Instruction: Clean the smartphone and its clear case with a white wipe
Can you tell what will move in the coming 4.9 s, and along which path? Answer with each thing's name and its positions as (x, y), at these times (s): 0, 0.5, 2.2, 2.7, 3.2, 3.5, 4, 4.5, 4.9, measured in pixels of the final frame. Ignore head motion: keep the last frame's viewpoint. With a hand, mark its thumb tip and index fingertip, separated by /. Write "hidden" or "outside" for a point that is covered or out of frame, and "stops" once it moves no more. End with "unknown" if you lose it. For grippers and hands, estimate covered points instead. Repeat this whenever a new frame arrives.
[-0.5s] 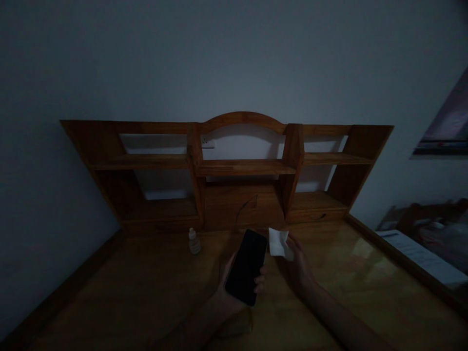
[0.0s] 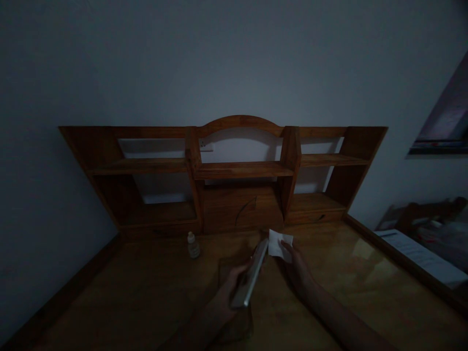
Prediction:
white smartphone: (251, 274) (263, 273) stops
white wipe: (280, 245) hidden (258, 271) (263, 271) (262, 274) (256, 288) (270, 251) (266, 252) (265, 254)
left hand: (251, 263)/(266, 273) (263, 270)/(262, 259) (248, 251)/(256, 257) (250, 252)/(260, 256) (250, 251)/(262, 257) (251, 253)/(260, 265) (257, 258)/(265, 253) (256, 259)/(263, 251) (257, 262)/(264, 257)

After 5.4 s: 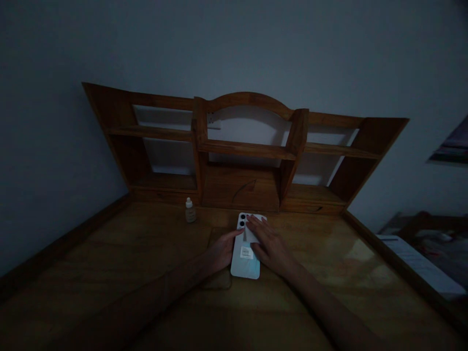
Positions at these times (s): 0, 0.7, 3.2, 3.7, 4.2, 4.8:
white wipe: (254, 228) (255, 228) (250, 234) (248, 240) stops
left hand: (245, 231)/(253, 233) (246, 233)/(254, 232) (242, 222)/(253, 225) (237, 222)/(249, 227) (239, 222)/(253, 226) (237, 224)/(250, 224)
right hand: (257, 244)/(247, 224) (255, 244)/(248, 222) (251, 249)/(242, 228) (248, 257)/(235, 235) (249, 258)/(238, 232) (249, 261)/(237, 232)

